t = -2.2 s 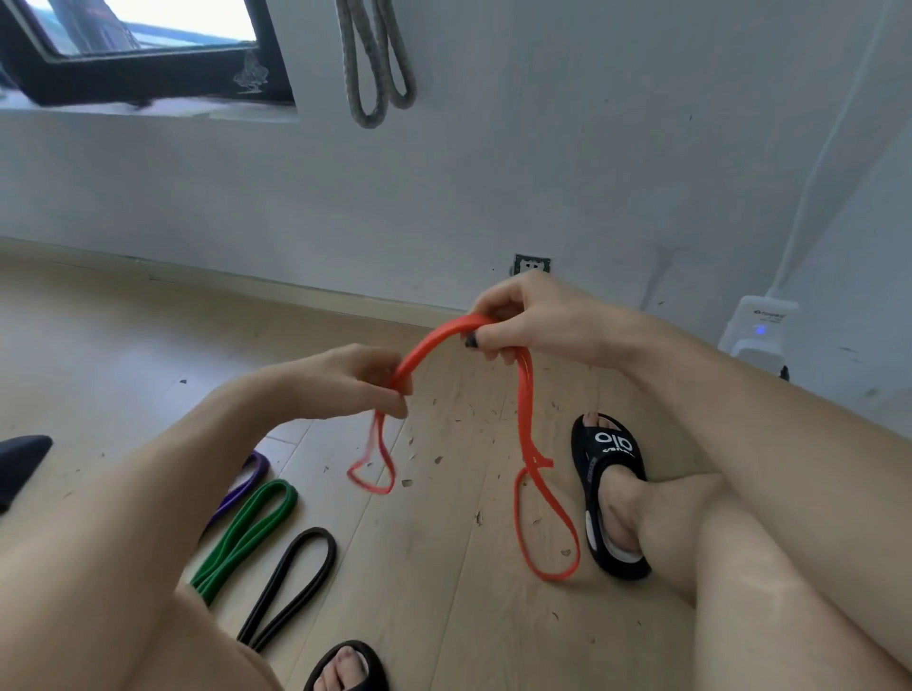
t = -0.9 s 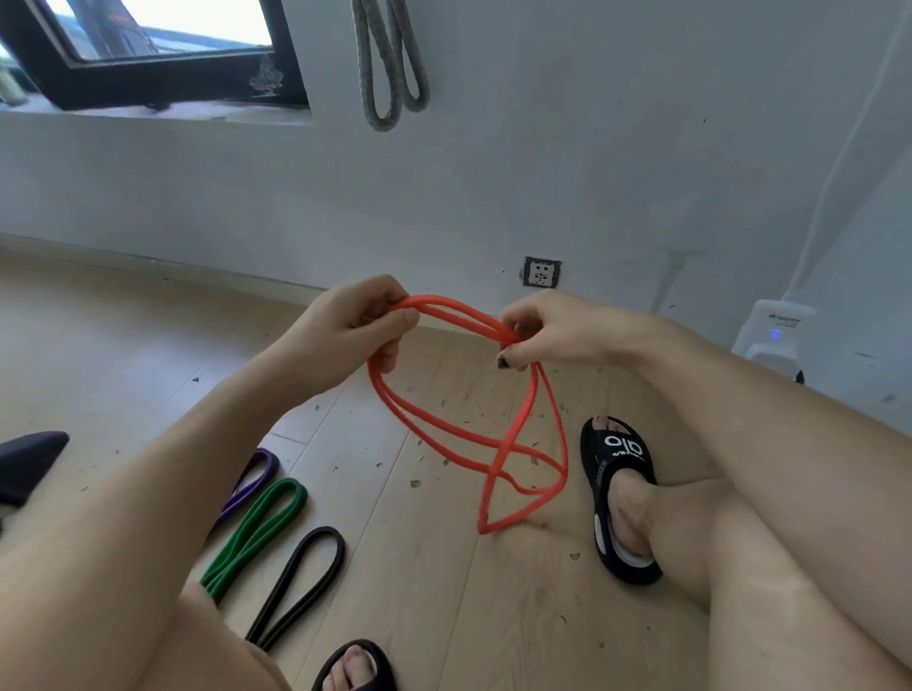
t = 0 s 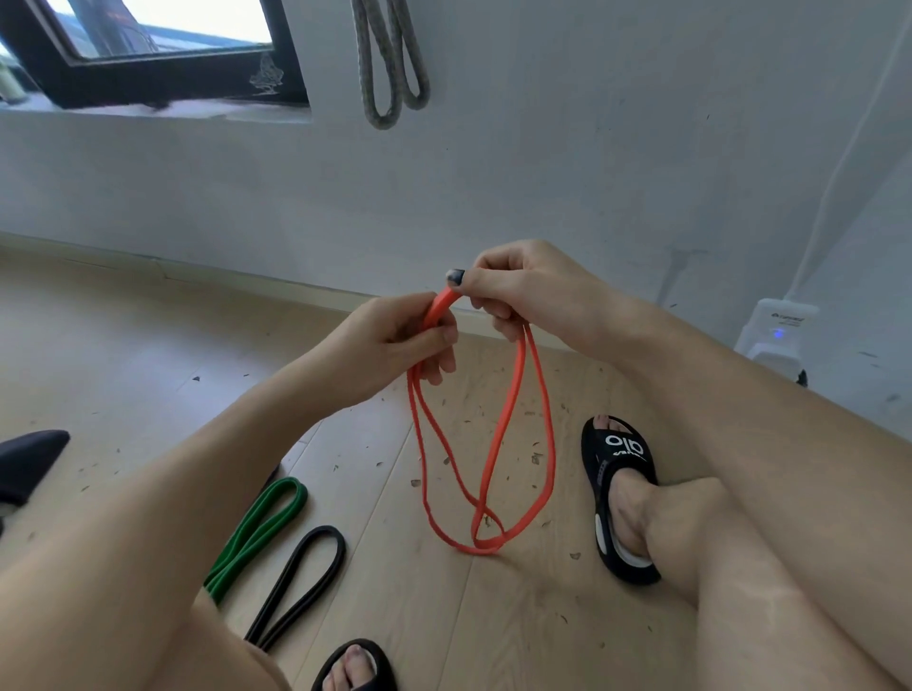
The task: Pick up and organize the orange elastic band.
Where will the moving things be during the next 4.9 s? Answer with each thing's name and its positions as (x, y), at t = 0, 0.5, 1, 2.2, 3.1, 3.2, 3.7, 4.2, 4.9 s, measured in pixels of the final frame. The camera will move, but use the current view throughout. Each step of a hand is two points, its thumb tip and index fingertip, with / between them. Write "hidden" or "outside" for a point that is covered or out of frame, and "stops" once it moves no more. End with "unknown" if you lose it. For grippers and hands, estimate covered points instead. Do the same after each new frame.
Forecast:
orange elastic band: (449, 298) (448, 294) (441, 301) (438, 303) (411, 366) (408, 372) (417, 384) (449, 339) (436, 323)
left hand: (447, 334)/(448, 343) (449, 324)/(453, 340) (462, 326)/(451, 319) (493, 348)/(484, 347) (442, 333)/(442, 329) (445, 337)/(442, 334) (456, 354)/(453, 349) (448, 373)/(451, 374) (433, 342)/(447, 344)
right hand: (447, 276)/(476, 310) (449, 274)/(483, 305) (438, 280)/(457, 325) (443, 237)/(450, 260) (485, 280)/(489, 275) (484, 286)/(479, 282) (424, 276)/(451, 333) (477, 223)/(489, 261) (489, 271)/(511, 314)

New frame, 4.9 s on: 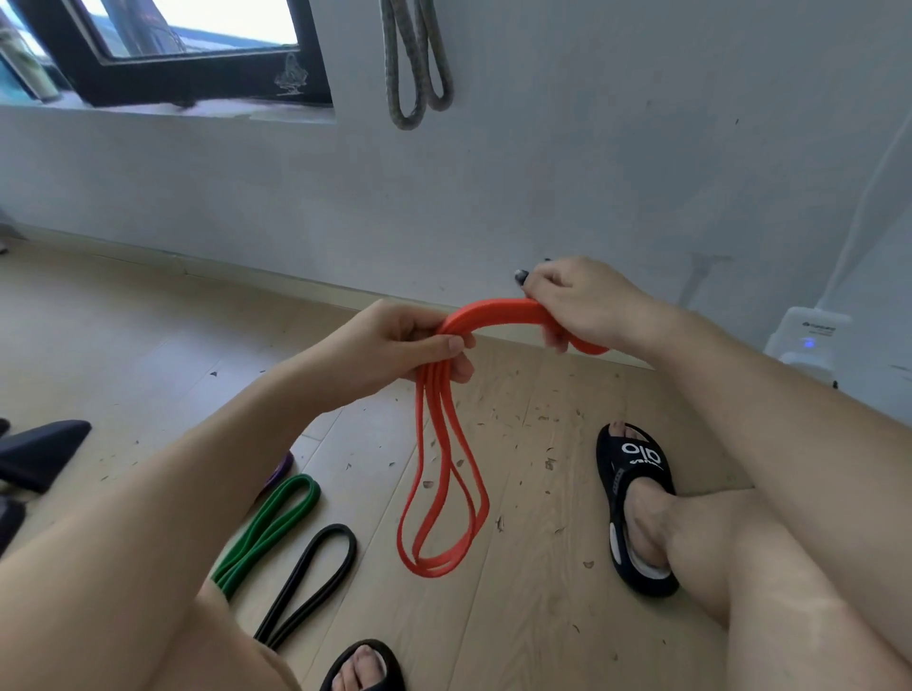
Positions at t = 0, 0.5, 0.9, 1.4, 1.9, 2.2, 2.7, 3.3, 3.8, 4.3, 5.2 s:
orange elastic band: (459, 325) (437, 403) (469, 352) (461, 334) (473, 347) (475, 363) (469, 350) (476, 342) (483, 345) (484, 343) (465, 355)
left hand: (456, 344)/(469, 346) (466, 375)/(469, 394) (459, 396)/(458, 400) (455, 363)/(462, 369) (457, 368)/(466, 373) (469, 378)/(475, 380) (472, 404)/(469, 397) (463, 381)/(477, 370) (474, 395)/(479, 385) (448, 362)/(460, 370) (429, 391)/(465, 372)
right hand: (513, 273)/(534, 317) (437, 313)/(450, 357) (482, 269)/(499, 298) (498, 264)/(523, 303) (522, 311)/(525, 352) (440, 321)/(465, 387) (458, 292)/(483, 329) (481, 283)/(510, 319) (486, 282)/(513, 318) (512, 311)/(534, 356) (457, 331)/(503, 356)

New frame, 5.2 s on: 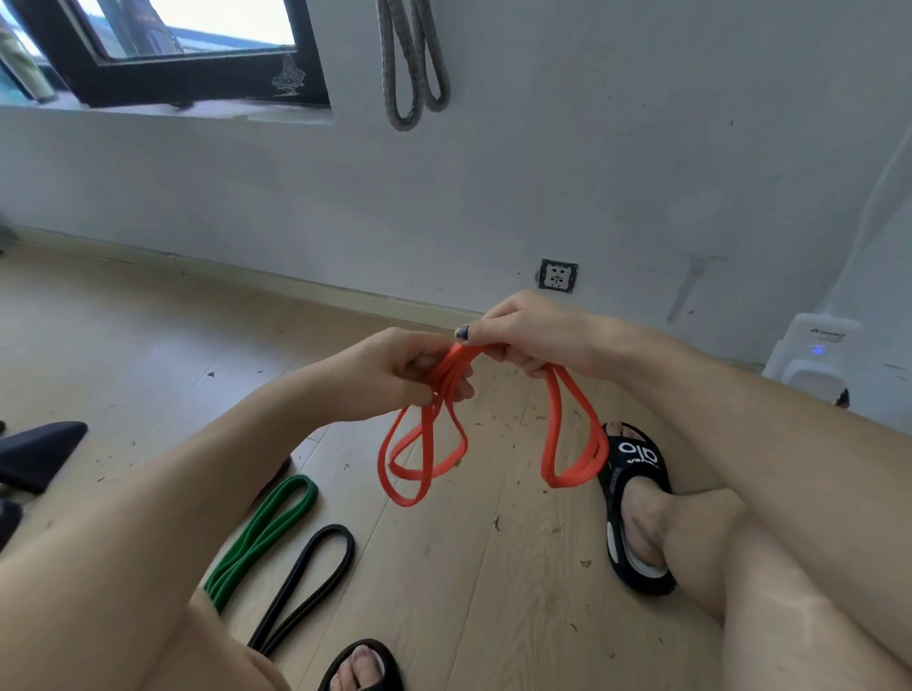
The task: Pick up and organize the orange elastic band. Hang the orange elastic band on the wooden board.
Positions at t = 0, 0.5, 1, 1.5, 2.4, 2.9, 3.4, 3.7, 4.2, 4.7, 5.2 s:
orange elastic band: (462, 355) (461, 358) (460, 355) (460, 301) outside hidden hidden outside outside outside outside
left hand: (426, 391)/(462, 371) (437, 392)/(452, 377) (454, 383)/(447, 375) (455, 331)/(454, 324) outside unknown
right hand: (454, 331)/(500, 355) (456, 336)/(499, 357) (457, 328)/(500, 356) (462, 280)/(504, 300) outside unknown

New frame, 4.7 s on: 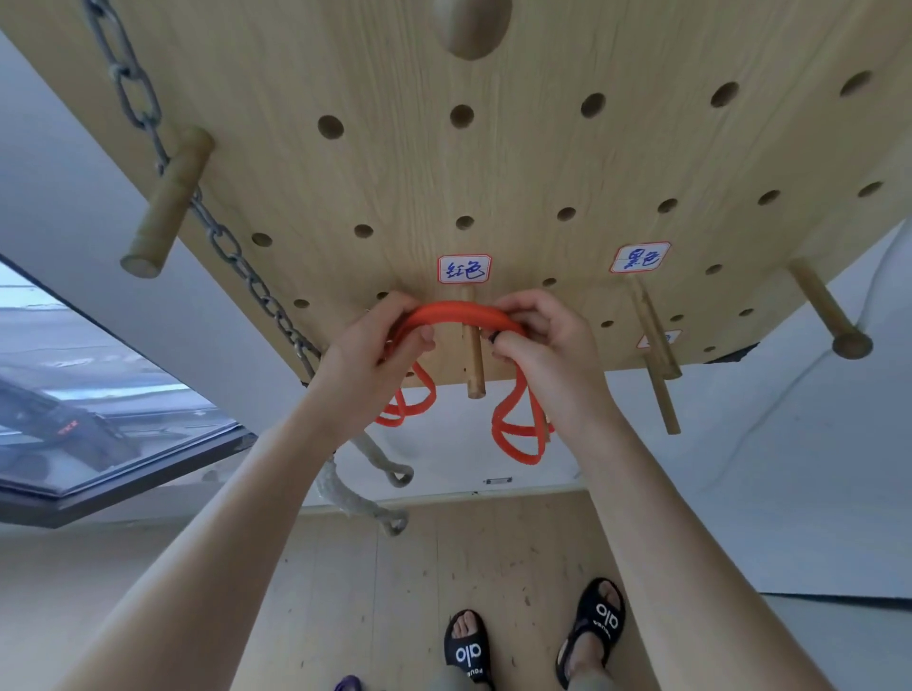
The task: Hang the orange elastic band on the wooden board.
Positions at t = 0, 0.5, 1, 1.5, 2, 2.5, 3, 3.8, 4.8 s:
orange elastic band: (459, 312) (456, 315) (450, 315) (451, 318) (462, 297) (464, 293) (484, 299) (488, 304) (488, 294)
left hand: (421, 331)/(428, 330) (425, 333)/(429, 339) (425, 334)/(426, 341) (426, 336)/(425, 343) (428, 319)/(430, 321) (437, 304)/(418, 293) (447, 296)/(449, 294) (462, 280)/(452, 293) (462, 280)/(460, 276)
right hand: (495, 338)/(490, 312) (493, 348)/(492, 324) (489, 355)/(489, 332) (489, 352)/(492, 332) (497, 323)/(499, 300) (490, 318)/(489, 294) (494, 332)/(500, 301) (526, 422)/(507, 410) (511, 354)/(536, 333)

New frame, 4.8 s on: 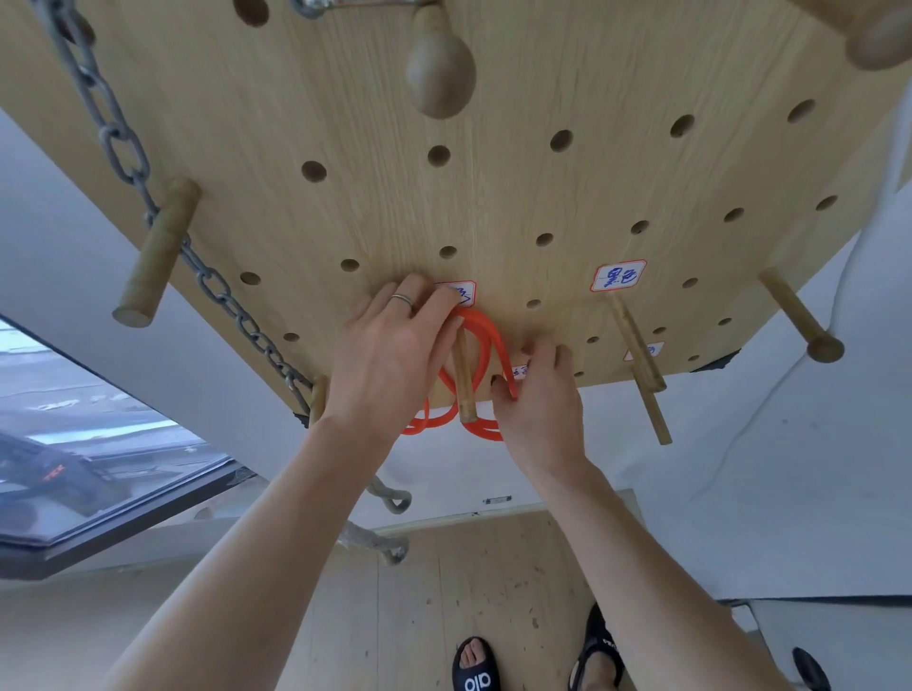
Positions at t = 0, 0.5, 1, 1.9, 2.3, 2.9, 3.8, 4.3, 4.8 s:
orange elastic band: (475, 318) (465, 313) (453, 314) stops
left hand: (448, 307)/(446, 302) (430, 318)/(429, 309) (413, 327)/(413, 323) (451, 340)/(423, 304) (434, 351)/(407, 323) (416, 380)/(389, 375) (399, 385)/(386, 376) (393, 388)/(381, 393) (405, 387)/(379, 399)
right hand: (501, 375)/(524, 352) (482, 336)/(486, 318) (479, 329)/(474, 304) (490, 396)/(512, 376) (471, 357)/(504, 349) (446, 403)/(450, 386) (418, 369)/(444, 363) (427, 374)/(445, 364) (425, 380)/(444, 380)

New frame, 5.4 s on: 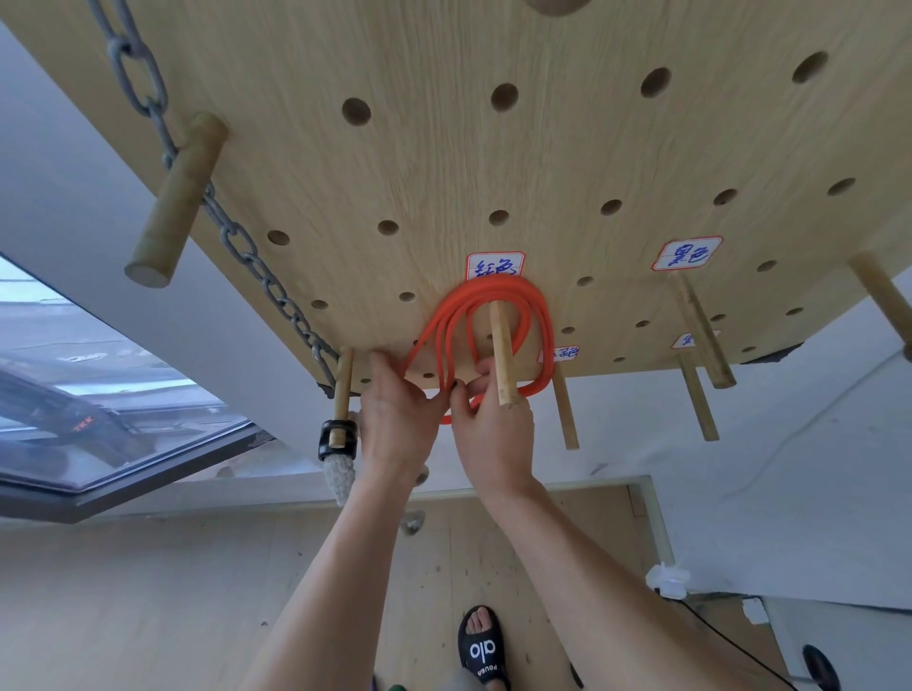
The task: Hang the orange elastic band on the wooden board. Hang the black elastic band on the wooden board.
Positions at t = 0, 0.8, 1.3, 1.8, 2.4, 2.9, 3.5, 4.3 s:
orange elastic band: (493, 288) (493, 287) (494, 289) (491, 289) (492, 287) (493, 289) (484, 322) hidden
left hand: (454, 382)/(402, 377) (437, 413)/(405, 390) (444, 356)/(425, 358) (440, 349)/(425, 349) (445, 351)/(431, 358) (428, 385)/(409, 362) outside outside
right hand: (460, 381)/(475, 369) (500, 398)/(506, 399) (509, 364)/(553, 344) (514, 352)/(536, 353) (512, 360)/(529, 357) (509, 395)/(553, 360) (414, 673)/(398, 642) outside

